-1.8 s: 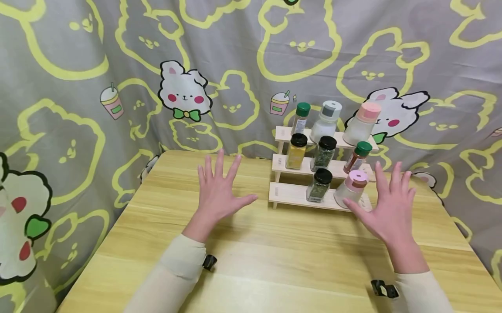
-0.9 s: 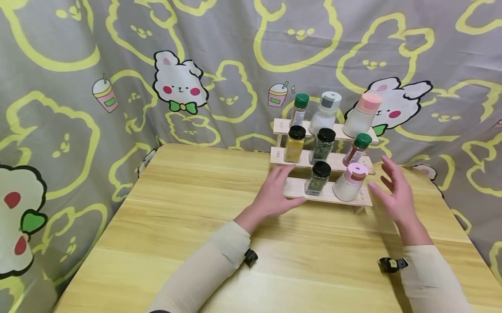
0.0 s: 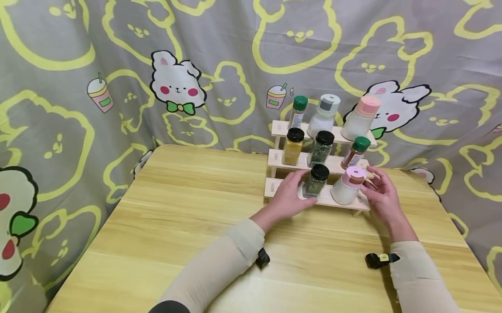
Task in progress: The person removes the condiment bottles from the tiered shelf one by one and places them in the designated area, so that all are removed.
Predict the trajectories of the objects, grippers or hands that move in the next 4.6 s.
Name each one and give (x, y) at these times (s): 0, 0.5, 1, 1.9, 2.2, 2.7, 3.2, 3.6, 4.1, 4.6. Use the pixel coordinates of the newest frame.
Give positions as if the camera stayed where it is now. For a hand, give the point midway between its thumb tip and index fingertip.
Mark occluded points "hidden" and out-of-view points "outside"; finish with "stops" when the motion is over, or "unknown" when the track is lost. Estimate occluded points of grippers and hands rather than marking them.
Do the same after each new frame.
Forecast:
small black-capped green herb jar: (315, 182) (316, 180) (316, 179) (316, 179) (314, 178) (304, 177) (289, 174) (275, 171) (259, 163) (252, 156)
left hand: (315, 185) (316, 182) (316, 181) (316, 180) (314, 180) (304, 178) (289, 175) (275, 172) (260, 165) (251, 157)

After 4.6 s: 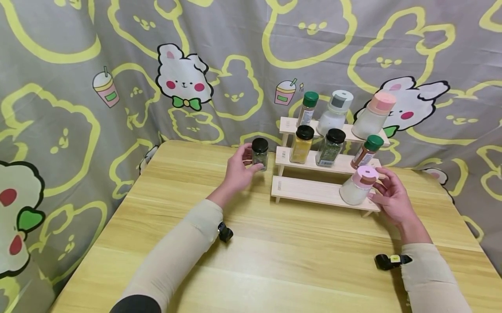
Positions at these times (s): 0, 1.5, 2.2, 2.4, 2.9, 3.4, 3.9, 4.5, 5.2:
left hand: (259, 155) (258, 149) (255, 150) (254, 149) (250, 150) (243, 152) (248, 156) (266, 165) (289, 176)

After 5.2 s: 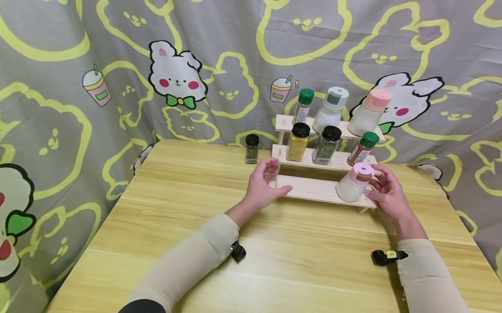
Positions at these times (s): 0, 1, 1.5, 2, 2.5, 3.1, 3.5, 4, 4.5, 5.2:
glass shaker with lilac-pink lid: (355, 183) (355, 183) (355, 183) (355, 183) (355, 182) (355, 182) (355, 182) (354, 182) (354, 183) (338, 187)
left hand: (286, 174) (326, 182) (337, 182) (346, 183) (355, 184) (360, 183) (359, 184) (357, 184) (356, 185) (342, 190)

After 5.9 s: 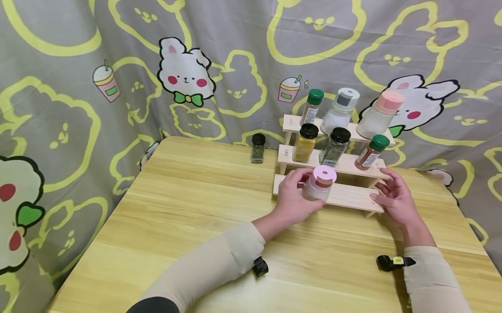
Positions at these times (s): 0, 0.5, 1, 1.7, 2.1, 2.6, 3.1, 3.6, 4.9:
glass shaker with lilac-pink lid: (319, 185) (299, 179) (278, 173) (253, 161) (242, 154) (238, 148) (236, 143) (233, 143) (232, 144)
left hand: (322, 186) (301, 180) (280, 173) (254, 162) (244, 156) (239, 150) (237, 145) (233, 145) (232, 146)

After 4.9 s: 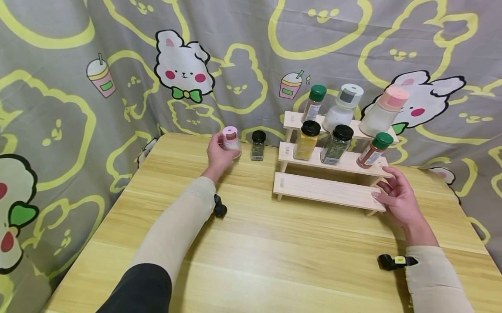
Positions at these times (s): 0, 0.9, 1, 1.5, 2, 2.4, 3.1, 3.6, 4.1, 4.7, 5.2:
left hand: (232, 143) (230, 144) (231, 144) (233, 144) (253, 141) (273, 138) (297, 137) (307, 137) (310, 138) (309, 139) (301, 139)

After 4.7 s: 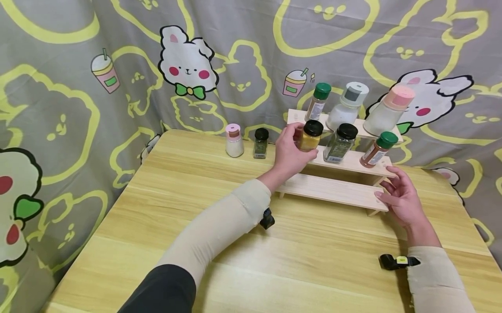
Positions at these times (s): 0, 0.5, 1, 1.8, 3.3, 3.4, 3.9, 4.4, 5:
black-capped yellow spice jar: (309, 139) (301, 139) (284, 138) (252, 145) (213, 139) stops
left hand: (313, 138) (305, 137) (287, 135) (255, 143) (213, 138) (212, 137) stops

